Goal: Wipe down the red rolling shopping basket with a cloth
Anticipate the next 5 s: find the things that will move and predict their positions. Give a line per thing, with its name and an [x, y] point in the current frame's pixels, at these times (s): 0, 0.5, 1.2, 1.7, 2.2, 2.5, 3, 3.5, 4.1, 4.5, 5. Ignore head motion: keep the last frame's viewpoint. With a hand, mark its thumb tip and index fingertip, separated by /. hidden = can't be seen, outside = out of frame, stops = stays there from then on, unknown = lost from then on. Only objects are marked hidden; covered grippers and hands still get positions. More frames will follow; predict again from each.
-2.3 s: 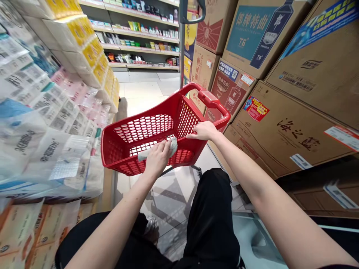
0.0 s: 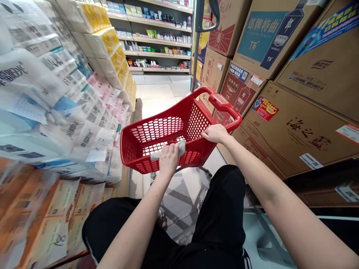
pale grey cloth: [169, 151] [165, 156] [157, 154] [160, 149] [164, 149] [158, 151] [162, 151] [158, 152] [141, 158] [165, 150] [136, 159]
left hand: [178, 152]/[179, 143] [174, 157]/[176, 146] [164, 155]/[168, 146] [169, 151]/[172, 141] [171, 153]/[177, 142] [166, 155]/[171, 143] [169, 155]/[173, 145] [164, 157]/[169, 144] [152, 160]/[154, 149] [171, 153]/[176, 142] [143, 164]/[145, 153]
right hand: [203, 133]/[208, 136] [204, 133]/[209, 136] [205, 129]/[210, 132] [202, 128]/[208, 131] [193, 138]/[198, 138] [193, 138]/[199, 137] [194, 137]/[199, 138] [194, 138]/[199, 138] [193, 140]/[198, 139] [187, 142]/[191, 140] [189, 142]/[191, 140]

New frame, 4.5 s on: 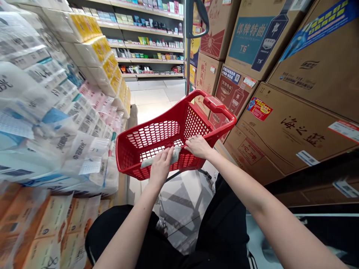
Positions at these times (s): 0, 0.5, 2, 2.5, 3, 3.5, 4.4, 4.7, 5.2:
pale grey cloth: [162, 157] [132, 169] [167, 157] [175, 152] [181, 145] [198, 146] [205, 142] [203, 145] [201, 145]
left hand: [168, 160]/[173, 148] [140, 173]/[141, 162] [175, 157]/[178, 148] [179, 149]/[177, 147] [178, 141]/[182, 136] [176, 154]/[178, 148] [180, 152]/[179, 149] stops
right hand: [184, 148]/[188, 145] [186, 147]/[188, 145] [193, 144]/[192, 145] [192, 146]/[189, 145] [184, 151]/[182, 142] [205, 147]/[203, 142] stops

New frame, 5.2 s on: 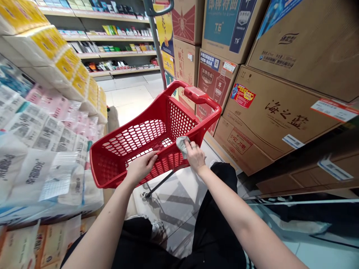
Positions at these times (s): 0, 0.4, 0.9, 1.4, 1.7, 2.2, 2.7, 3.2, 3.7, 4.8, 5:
pale grey cloth: [183, 145] [192, 139] [191, 140] [190, 148] [171, 157] [179, 154] [185, 149] [183, 148] [177, 153] [186, 159] [187, 159]
right hand: [187, 150]/[186, 139] [196, 142]/[197, 131] [196, 143]/[196, 132] [192, 150]/[195, 141] [171, 158]/[177, 150] [181, 151]/[182, 149] [188, 144]/[190, 141] [182, 153]/[182, 148] [179, 160]/[174, 153] unknown

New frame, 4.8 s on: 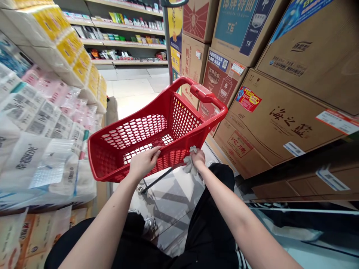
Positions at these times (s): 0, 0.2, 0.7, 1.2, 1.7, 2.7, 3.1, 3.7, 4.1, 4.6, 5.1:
pale grey cloth: [186, 157] [188, 158] [181, 154] [183, 150] [178, 149] [163, 154] [170, 154] [163, 161] [168, 157] [171, 157] [177, 154]
left hand: [159, 152]/[160, 148] [160, 151]/[160, 146] [161, 149]/[161, 144] [162, 148]/[162, 143] [163, 148]/[164, 143] [145, 162]/[151, 149] [145, 162]/[150, 149] [149, 162]/[151, 150] stops

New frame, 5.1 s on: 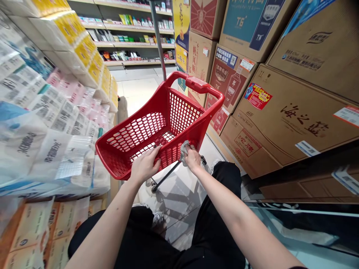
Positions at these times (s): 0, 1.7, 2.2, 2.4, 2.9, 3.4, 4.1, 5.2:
pale grey cloth: [185, 151] [187, 157] [186, 156] [185, 155] [181, 156] [175, 157] [169, 159] [164, 158]
left hand: [159, 159]/[161, 146] [161, 159]/[165, 142] [161, 159]/[165, 142] [161, 160]/[165, 143] [158, 162]/[163, 145] [155, 168]/[155, 149] [155, 169]/[156, 150] [156, 171]/[156, 150]
right hand: [186, 153]/[185, 144] [188, 153]/[188, 149] [187, 153]/[187, 148] [185, 154]/[185, 148] [181, 158]/[181, 149] [176, 159]/[175, 151] [170, 163]/[168, 154] [166, 164]/[164, 157]

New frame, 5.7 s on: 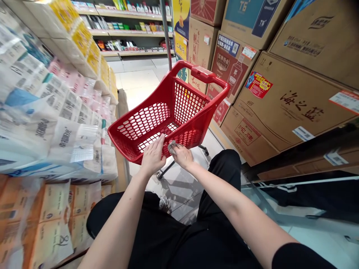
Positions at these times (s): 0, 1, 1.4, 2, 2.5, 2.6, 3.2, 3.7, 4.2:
left hand: [164, 154]/[165, 135] [157, 160]/[156, 141] [160, 160]/[158, 142] [164, 160]/[162, 142] [165, 160]/[163, 142] [164, 160]/[162, 142] [163, 157]/[161, 140] stops

